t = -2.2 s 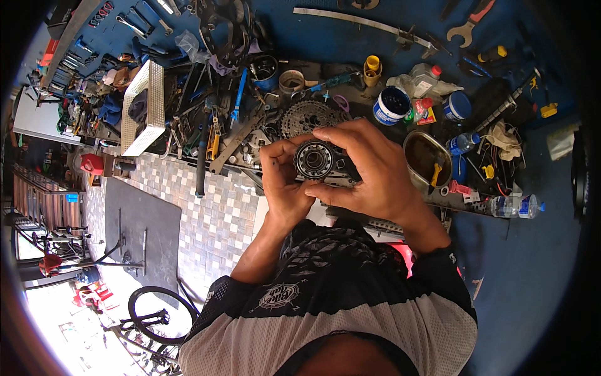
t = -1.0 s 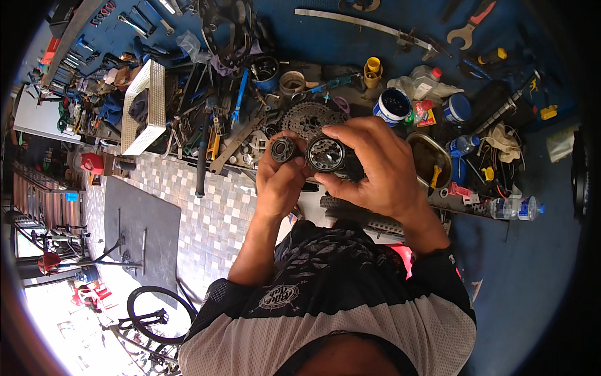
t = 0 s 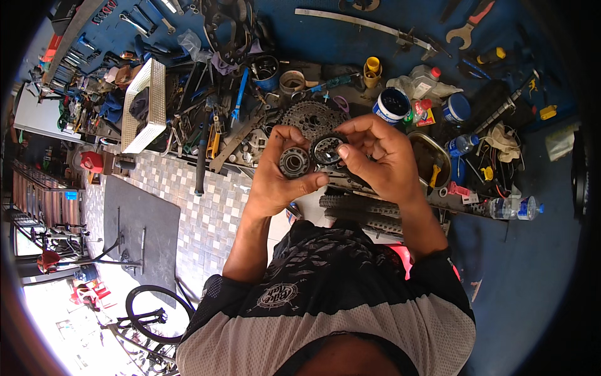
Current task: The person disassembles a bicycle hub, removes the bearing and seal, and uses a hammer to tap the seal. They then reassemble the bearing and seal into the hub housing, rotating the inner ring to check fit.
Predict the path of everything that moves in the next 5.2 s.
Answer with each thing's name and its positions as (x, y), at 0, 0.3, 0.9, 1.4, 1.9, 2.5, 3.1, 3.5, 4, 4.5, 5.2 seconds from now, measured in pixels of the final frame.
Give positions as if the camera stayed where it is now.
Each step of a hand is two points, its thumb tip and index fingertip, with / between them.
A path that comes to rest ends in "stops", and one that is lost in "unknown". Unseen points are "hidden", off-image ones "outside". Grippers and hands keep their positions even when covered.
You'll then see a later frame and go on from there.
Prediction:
black freehub outer shell ring: (329, 150) (344, 146) (328, 155) (314, 156) (315, 155) (314, 161) (313, 161) (314, 163) (316, 164) (318, 161) (317, 156)
steel freehub core with ball bearings: (294, 163) (292, 156) (301, 147) (313, 154) (314, 154) (313, 160) (313, 159) (315, 162) (316, 163) (318, 161) (317, 156)
left hand: (320, 172)/(303, 144) (306, 171)/(298, 137) (304, 168)/(300, 130) (310, 164)/(307, 129) (307, 165)/(308, 131) (307, 170)/(306, 136) (311, 172)/(307, 137) (313, 177)/(307, 138) (310, 177)/(308, 141) (315, 173)/(307, 143) (326, 179)/(311, 140)
right hand: (341, 153)/(339, 131) (355, 149)/(353, 126) (341, 153)/(337, 135) (329, 155)/(326, 141) (329, 155)/(328, 139) (328, 162)/(331, 144) (324, 166)/(322, 134) (321, 181)/(317, 148) (321, 182)/(320, 152) (321, 177)/(321, 145) (317, 186)/(329, 154)

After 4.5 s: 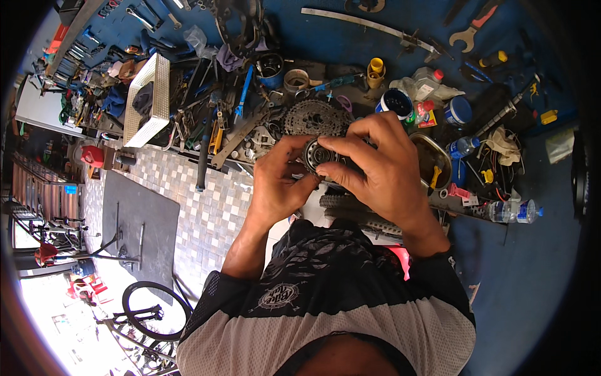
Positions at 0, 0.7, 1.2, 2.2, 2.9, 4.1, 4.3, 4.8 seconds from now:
black freehub outer shell ring: (322, 156) (322, 151) (321, 146) (321, 145) (323, 143) (321, 141) (320, 143) (318, 146)
steel freehub core with ball bearings: (322, 156) (322, 151) (321, 145) (321, 146) (323, 144) (321, 140) (320, 141) (318, 146)
left hand: (319, 169)/(311, 138) (330, 174)/(316, 135) (322, 163)/(311, 128) (312, 158)/(308, 126) (314, 157)/(310, 124) (313, 158)/(309, 121) (314, 161)/(310, 125) (328, 161)/(306, 131)
right hand: (325, 171)/(327, 139) (322, 179)/(334, 148) (321, 172)/(335, 157) (324, 162)/(333, 130) (322, 159)/(332, 128) (331, 163)/(327, 148) (334, 166)/(329, 151) (314, 180)/(333, 119)

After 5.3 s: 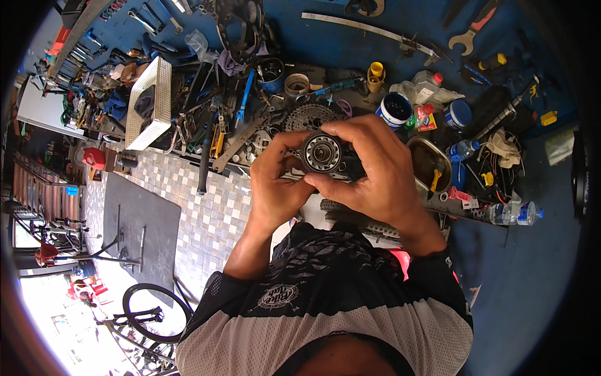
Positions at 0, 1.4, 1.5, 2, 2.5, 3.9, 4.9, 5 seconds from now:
black freehub outer shell ring: (322, 153) (329, 151) (327, 150) (328, 148) (324, 149) (323, 155) (282, 166) (275, 167)
left hand: (323, 169)/(311, 137) (320, 165)/(318, 134) (320, 165)/(319, 133) (322, 167)/(319, 132) (317, 163)/(313, 132) (310, 170)/(318, 135) (276, 175)/(282, 145) (272, 176)/(278, 146)
right hand: (314, 180)/(330, 127) (335, 175)/(322, 124) (335, 173)/(322, 122) (335, 170)/(330, 134) (332, 165)/(336, 135) (334, 174)/(326, 144) (295, 181)/(284, 158) (288, 183)/(276, 157)

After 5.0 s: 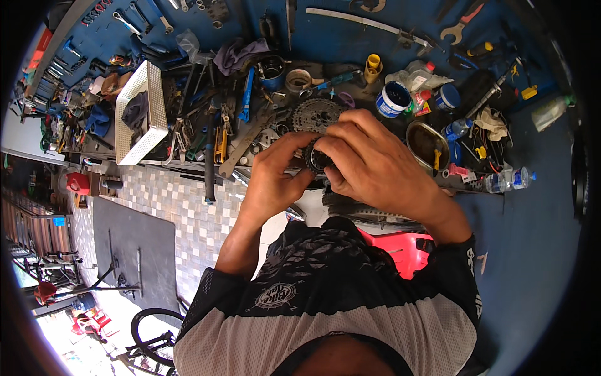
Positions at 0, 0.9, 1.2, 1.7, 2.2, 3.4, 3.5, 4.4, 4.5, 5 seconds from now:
black freehub outer shell ring: (319, 157) (332, 149) (356, 138) (389, 135) (389, 133) (396, 137) stops
steel freehub core with ball bearings: hidden hidden (356, 138) (382, 138) (384, 135) (393, 139) stops
left hand: (309, 168)/(315, 136) (324, 164)/(330, 133) (357, 155)/(355, 124) (382, 154)/(379, 121) (379, 152)/(382, 132) (387, 156)/(400, 140) (387, 157)/(399, 141) (389, 162)/(399, 145) stops
right hand: (338, 171)/(330, 144) (344, 165)/(339, 140) (390, 153)/(393, 115) (397, 157)/(406, 110) (391, 150)/(403, 114) (397, 155)/(408, 120) (397, 156)/(408, 120) (411, 158)/(404, 115) (411, 158)/(404, 115) (406, 157)/(409, 118)

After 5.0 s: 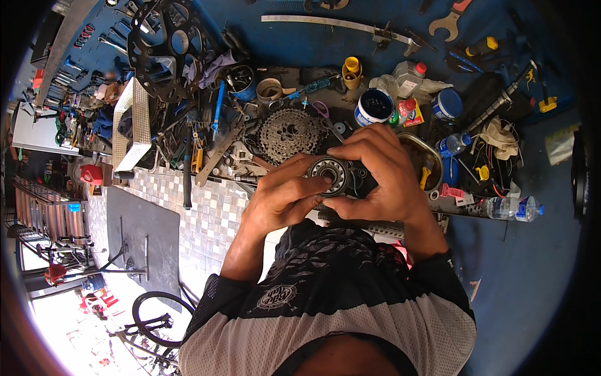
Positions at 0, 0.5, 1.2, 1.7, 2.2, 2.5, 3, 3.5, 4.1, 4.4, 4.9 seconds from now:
black freehub outer shell ring: (328, 177) (328, 178) (327, 181) (328, 188) (329, 187) (328, 177) (331, 187) (328, 186) (331, 190) (334, 194) (331, 182)
steel freehub core with ball bearings: (328, 176) (328, 178) (326, 181) (328, 188) (329, 187) (327, 177) (331, 187) (328, 186) (331, 190) (333, 194) (331, 182)
left hand: (324, 200)/(325, 184) (321, 201)/(321, 171) (330, 210)/(328, 168) (324, 208)/(331, 177) (325, 209)/(332, 175) (324, 199)/(329, 165) (324, 208)/(334, 173) (326, 204)/(333, 173) (327, 209)/(336, 177) (326, 216)/(340, 182) (324, 204)/(335, 170)
right hand: (329, 201)/(337, 153) (325, 204)/(345, 160) (324, 205)/(335, 157) (334, 212)/(328, 163) (343, 213)/(321, 161) (323, 203)/(341, 150) (343, 211)/(326, 162) (338, 206)/(327, 159) (342, 211)/(327, 165) (350, 215)/(327, 170) (339, 218)/(324, 148)

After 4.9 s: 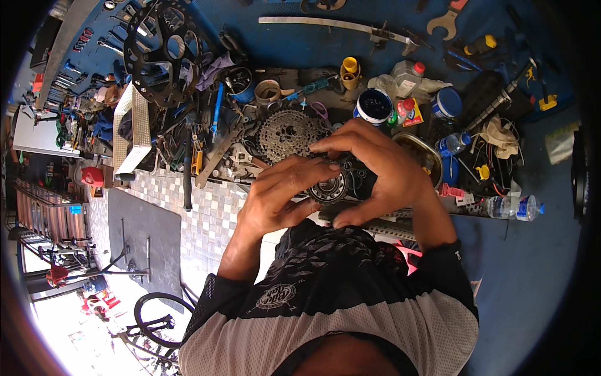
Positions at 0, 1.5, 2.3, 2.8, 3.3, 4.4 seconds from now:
black freehub outer shell ring: (328, 184) (323, 179) (273, 185) (269, 181) (270, 177) (266, 185)
steel freehub core with ball bearings: (328, 184) hidden (273, 185) (269, 181) (270, 177) (266, 185)
left hand: (321, 206)/(331, 172) (316, 194)/(325, 163) (280, 196)/(267, 172) (279, 194)/(262, 167) (279, 193)/(265, 160) (279, 208)/(267, 157)
right hand: (335, 220)/(320, 150) (324, 193)/(308, 134) (332, 168)/(328, 159) (328, 173)/(328, 167) (330, 144)/(332, 135) (324, 140)/(324, 128)

